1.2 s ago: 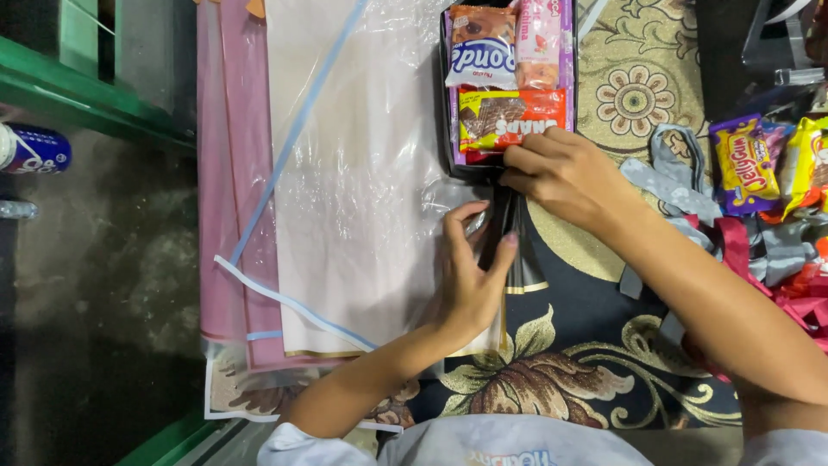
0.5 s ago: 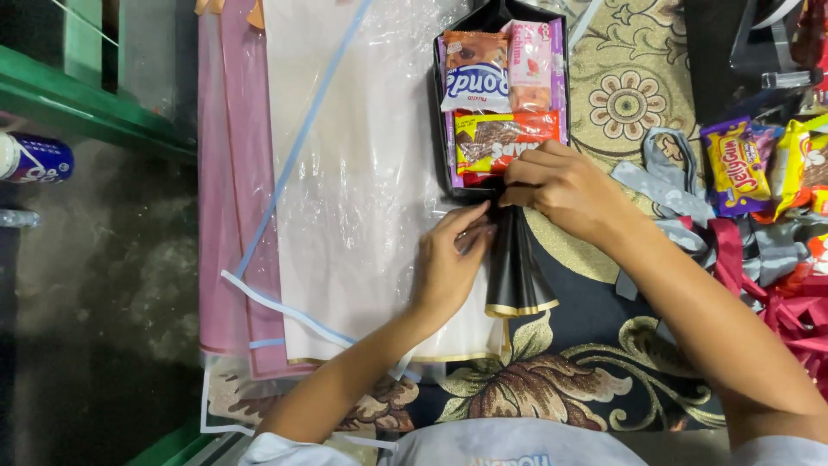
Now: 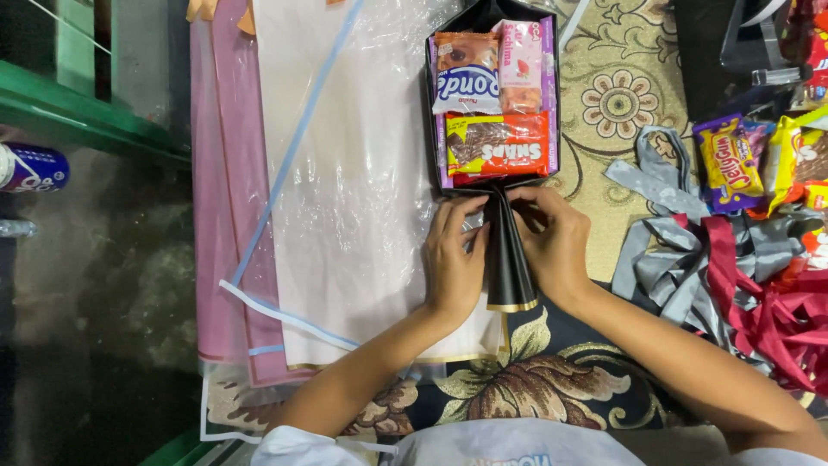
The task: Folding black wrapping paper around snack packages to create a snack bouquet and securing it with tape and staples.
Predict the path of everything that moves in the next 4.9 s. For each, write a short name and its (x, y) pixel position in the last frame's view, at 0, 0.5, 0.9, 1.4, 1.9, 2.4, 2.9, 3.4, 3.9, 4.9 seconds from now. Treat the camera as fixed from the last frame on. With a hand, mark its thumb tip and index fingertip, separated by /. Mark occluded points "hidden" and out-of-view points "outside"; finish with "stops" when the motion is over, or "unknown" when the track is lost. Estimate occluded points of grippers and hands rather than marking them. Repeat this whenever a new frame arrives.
snack bouquet in black wrapping paper: (494, 116) (494, 111) (496, 107) (505, 104) (505, 101) (504, 101) (502, 102) stops
strip of clear tape: hidden hidden hidden hidden hidden (793, 102) (713, 142) (498, 188) (491, 186) (503, 191)
left hand: (484, 224)/(485, 195) (522, 194)/(492, 194) (502, 194)/(498, 196) (506, 197)/(503, 210) (507, 197)/(503, 207) (508, 198)/(504, 207) (508, 197)/(503, 207) (473, 188)/(493, 194) (477, 184)/(481, 185) (463, 193)/(478, 196)
right hand: (507, 211)/(506, 196) (510, 215)/(505, 204) (523, 205)/(512, 196) (823, 46)/(816, 55) (772, 26)/(804, 30) (775, 92)/(782, 110) (717, 126)/(708, 159) (507, 174)/(500, 185) (513, 175)/(501, 175) (542, 184)/(518, 174)

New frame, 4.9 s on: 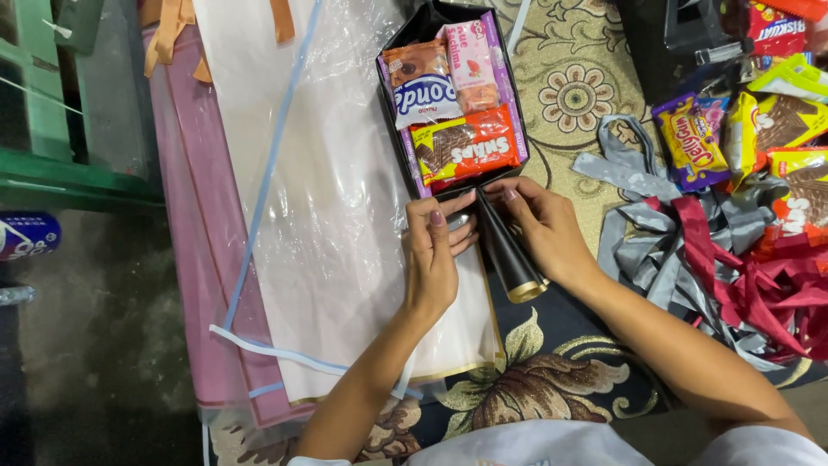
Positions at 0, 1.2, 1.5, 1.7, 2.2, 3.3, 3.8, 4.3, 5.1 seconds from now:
left hand: (433, 211)/(450, 210) (442, 212)/(459, 206) (441, 209)/(450, 213) (441, 207)/(450, 210) (459, 206)/(460, 212) (463, 213)/(457, 221) (471, 212)/(468, 211) (456, 217)/(472, 208) (433, 212)/(411, 180)
right hand: (511, 189)/(486, 182) (486, 185)/(486, 184) (501, 177)/(498, 186) (505, 177)/(500, 184) (488, 194)/(494, 199) (494, 211)/(480, 204) (498, 212)/(480, 203) (506, 216)/(484, 199) (519, 174)/(526, 146)

